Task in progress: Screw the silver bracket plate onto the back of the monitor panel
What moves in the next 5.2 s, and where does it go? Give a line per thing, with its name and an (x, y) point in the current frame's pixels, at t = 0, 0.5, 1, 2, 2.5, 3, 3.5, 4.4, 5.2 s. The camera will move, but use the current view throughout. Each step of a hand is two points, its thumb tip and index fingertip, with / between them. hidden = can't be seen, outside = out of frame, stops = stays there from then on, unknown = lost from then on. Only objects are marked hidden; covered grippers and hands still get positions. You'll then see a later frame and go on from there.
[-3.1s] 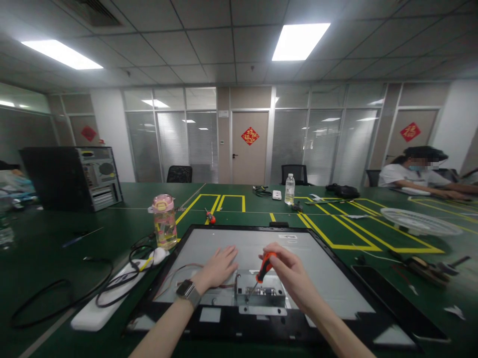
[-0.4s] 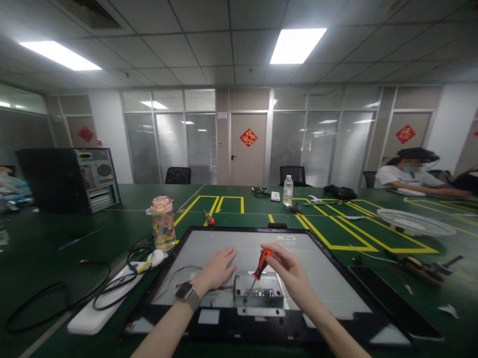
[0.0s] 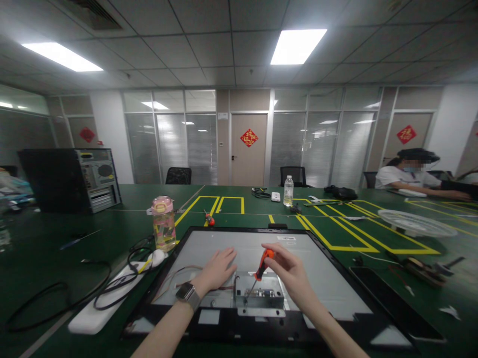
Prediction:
right hand: (267, 257)/(262, 247) (271, 254)/(261, 245) (269, 256)/(261, 245) (268, 259)/(266, 257) (268, 257)/(263, 256) (268, 258)/(260, 253) (268, 256)/(262, 250) (268, 257)/(261, 246) (267, 259)/(262, 243)

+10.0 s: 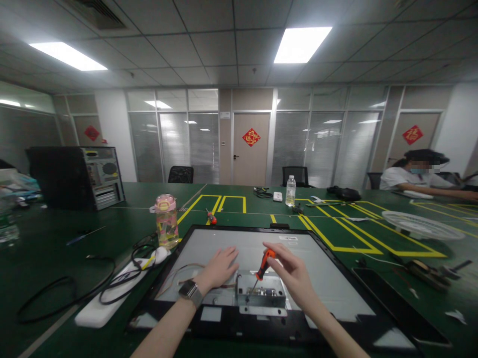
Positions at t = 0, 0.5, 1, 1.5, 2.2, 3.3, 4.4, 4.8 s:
right hand: (270, 257)/(263, 246) (272, 255)/(263, 243) (270, 257)/(263, 245) (272, 258)/(263, 256) (272, 257)/(263, 249) (273, 256)/(265, 255) (273, 259)/(267, 258) (272, 253)/(263, 245)

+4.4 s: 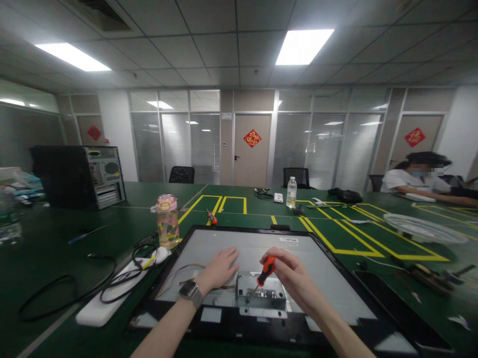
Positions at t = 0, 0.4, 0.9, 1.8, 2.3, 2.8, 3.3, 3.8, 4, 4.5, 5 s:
right hand: (274, 261)/(267, 259) (273, 255)/(264, 246) (272, 257)/(264, 246) (273, 257)/(264, 248) (273, 258)/(267, 256) (271, 260)/(266, 253) (270, 261)/(265, 252) (271, 258)/(265, 246) stops

